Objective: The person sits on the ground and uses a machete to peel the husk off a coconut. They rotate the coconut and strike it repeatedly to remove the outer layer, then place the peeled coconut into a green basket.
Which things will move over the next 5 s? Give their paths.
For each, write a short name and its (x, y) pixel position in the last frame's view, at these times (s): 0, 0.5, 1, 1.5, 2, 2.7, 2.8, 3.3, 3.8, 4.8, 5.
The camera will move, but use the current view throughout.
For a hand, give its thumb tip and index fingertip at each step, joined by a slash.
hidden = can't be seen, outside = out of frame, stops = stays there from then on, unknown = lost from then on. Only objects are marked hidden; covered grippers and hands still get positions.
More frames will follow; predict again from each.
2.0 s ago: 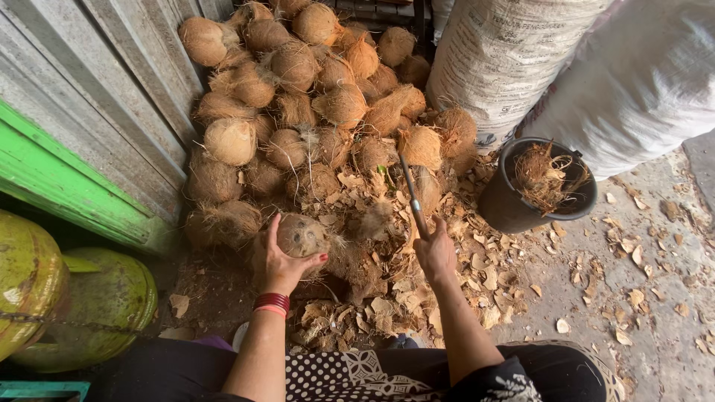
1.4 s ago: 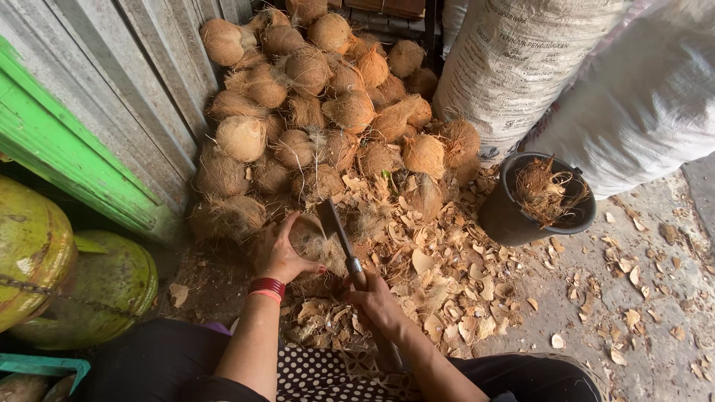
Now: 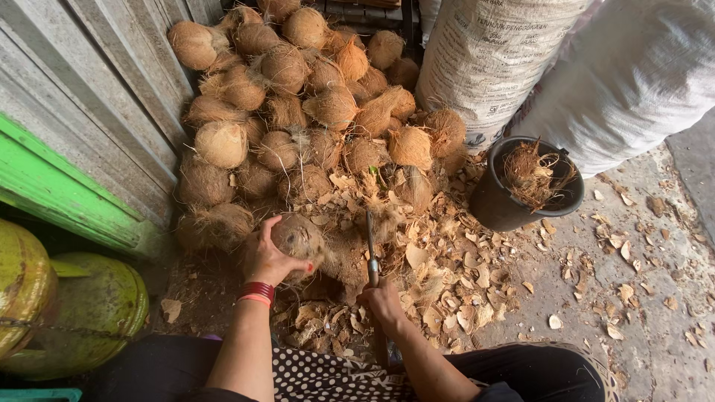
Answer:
coconut with white chipped spots: (296, 241) (308, 241) (308, 240) (311, 241) (294, 244) (294, 245) (291, 241) (298, 237) (299, 241) (296, 241) (292, 240)
machete with wooden handle: (373, 265) (347, 281) (342, 274) (339, 287) (359, 266) (342, 268) (336, 267) (334, 267) (346, 274) (336, 268) (335, 258)
left hand: (312, 269)/(278, 217) (323, 270)/(294, 217) (323, 267)/(296, 219) (328, 266)/(288, 221) (311, 268)/(281, 216) (303, 273)/(286, 215) (300, 273)/(283, 218) (316, 268)/(290, 208) (314, 266)/(289, 211) (307, 269)/(290, 212) (305, 266)/(288, 208)
right hand: (359, 292)/(357, 293) (350, 296)/(342, 295) (348, 293)/(340, 295) (347, 294)/(343, 297) (356, 291)/(353, 289) (335, 294)/(340, 290) (332, 298)/(336, 292) (337, 300)/(332, 292) (348, 299)/(342, 300) (332, 293)/(334, 290) (332, 286)/(333, 281)

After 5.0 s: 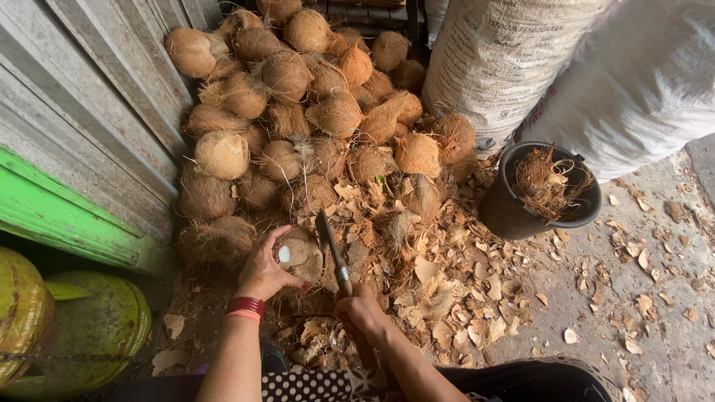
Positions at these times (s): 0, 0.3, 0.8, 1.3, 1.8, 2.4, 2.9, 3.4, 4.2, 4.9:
coconut with white chipped spots: (296, 256) (291, 261) (296, 248) (321, 242) (309, 242) (320, 254) (323, 261) (290, 265) (307, 258) (298, 257)
machete with wooden handle: (342, 274) (338, 290) (341, 270) (340, 276) (356, 288) (339, 295) (340, 293) (367, 279) (327, 290) (343, 278)
left hand: (310, 282)/(292, 222) (307, 275)/(275, 228) (303, 273)/(274, 226) (332, 275)/(299, 219) (331, 267)/(291, 214) (336, 276)/(312, 235) (339, 272)/(303, 225) (309, 289)/(278, 230) (320, 283)/(301, 246) (311, 288)/(289, 226)
right hand: (339, 303)/(339, 298) (336, 316)/(335, 315) (342, 303)/(338, 293) (345, 297)/(344, 295) (357, 308)/(350, 308) (346, 306)/(343, 302) (352, 316)/(341, 302) (370, 300)/(367, 302) (339, 307)/(332, 302) (341, 303)/(341, 300)

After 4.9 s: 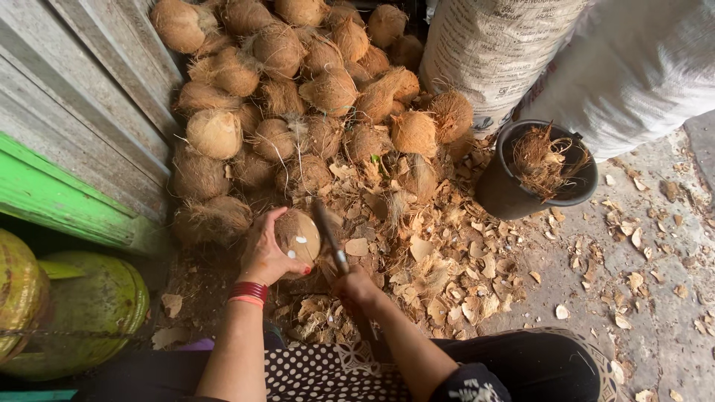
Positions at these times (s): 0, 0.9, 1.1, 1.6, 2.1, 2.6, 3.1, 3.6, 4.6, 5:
coconut with white chipped spots: (295, 239) (282, 245) (277, 247) (271, 221) (276, 239) (295, 243) (312, 245) (298, 238) (310, 231) (322, 235)
machete with wooden handle: (340, 259) (354, 262) (345, 256) (336, 271) (334, 262) (337, 265) (359, 267) (348, 251) (355, 253) (370, 262)
left hand: (308, 270)/(284, 208) (295, 270)/(261, 213) (291, 239)/(240, 232) (292, 230)/(245, 206) (295, 258)/(250, 218) (316, 267)/(279, 224) (339, 271)/(310, 219) (320, 264)/(287, 215) (329, 261)/(302, 208) (329, 266)/(324, 219)
right hand: (339, 283)/(338, 281) (349, 288)/(348, 288) (342, 285)/(343, 282) (344, 291)/(338, 294) (339, 285)/(335, 288) (336, 297)/(339, 293) (348, 283)/(352, 284) (346, 281)/(345, 277) (351, 279)/(355, 276) (360, 295)/(363, 290)

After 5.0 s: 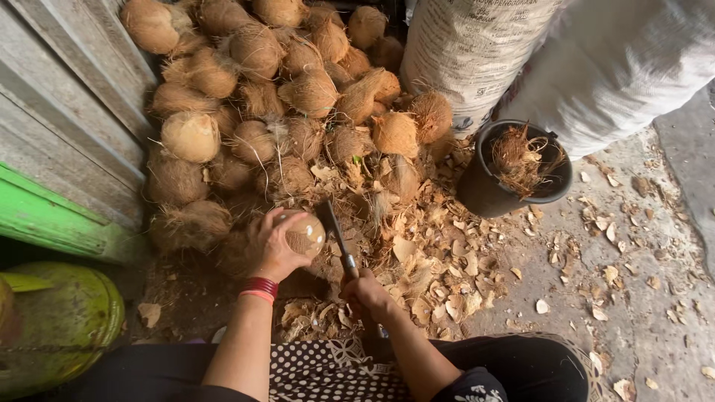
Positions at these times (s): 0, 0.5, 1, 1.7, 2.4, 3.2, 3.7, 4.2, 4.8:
coconut with white chipped spots: (299, 234) (304, 233) (277, 235) (276, 238) (255, 250) (266, 241) (267, 251) (263, 248) (277, 243)
machete with wooden handle: (349, 261) (349, 264) (317, 264) (335, 270) (297, 264) (307, 268) (310, 245) (313, 261) (343, 255)
left hand: (307, 266)/(301, 219) (307, 268)/(302, 221) (291, 264)/(266, 211) (285, 274)/(266, 218) (280, 258)/(238, 221) (288, 263)/(254, 215) (283, 269)/(258, 220) (286, 269)/(265, 220) (292, 275)/(281, 227)
right hand: (339, 294)/(342, 289) (330, 297)/(337, 293) (324, 295)/(316, 282) (334, 293)/(333, 298) (307, 293)/(304, 291) (328, 290)/(327, 288) (312, 279)/(313, 274) (323, 284)/(316, 281) (321, 285)/(323, 281)

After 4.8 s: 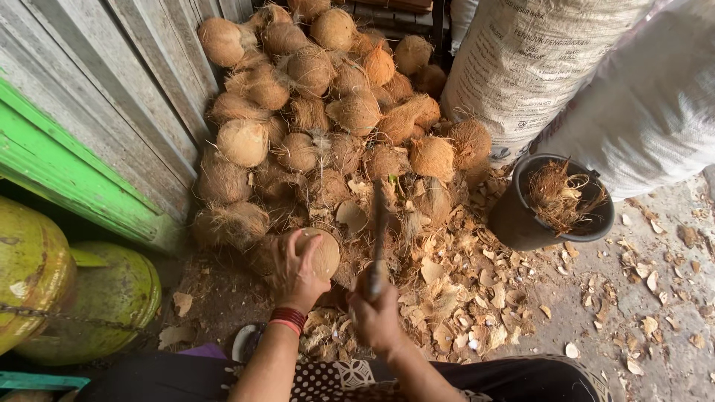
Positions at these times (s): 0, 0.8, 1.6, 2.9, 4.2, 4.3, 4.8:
coconut with white chipped spots: (313, 255) (301, 257) (301, 259) (307, 237) (281, 258) (279, 263) (284, 257)
machete with wooden handle: (375, 274) (368, 282) (347, 288) (366, 265) (335, 275) (337, 275) (346, 262)
left hand: (323, 288)/(318, 240) (313, 279)/(290, 237) (320, 268)/(283, 235) (319, 261)/(297, 217) (271, 244)/(256, 248) (263, 250)/(260, 256) (262, 246)/(274, 250)
right hand: (351, 300)/(355, 297) (356, 310)/(357, 306) (339, 317)/(343, 311) (353, 296)/(353, 300) (330, 307)/(333, 302) (331, 306)/(334, 303) (340, 294)/(342, 291)

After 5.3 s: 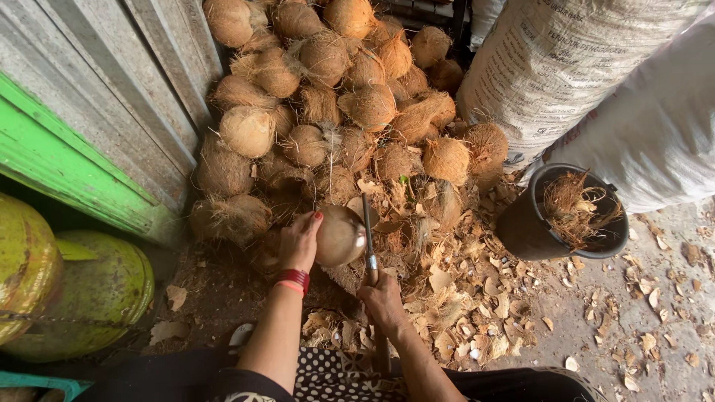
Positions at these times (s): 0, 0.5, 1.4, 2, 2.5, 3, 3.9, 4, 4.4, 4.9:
coconut with white chipped spots: (337, 236) (320, 240) (320, 240) (320, 240) (323, 233) (281, 239) outside outside outside outside
machete with wooden handle: (371, 261) (358, 262) (379, 254) (382, 254) (370, 264) (357, 270) outside outside outside outside
left hand: (313, 211)/(314, 214) (309, 220)/(294, 210) outside (295, 237)/(250, 234) (339, 249)/(295, 223) (221, 247)/(287, 218) outside outside outside outside
right hand: (361, 290)/(361, 289) (348, 294)/(349, 292) (367, 286)/(366, 280) (367, 277)/(367, 276) (361, 294)/(364, 292) (347, 308)/(350, 307) outside outside outside outside

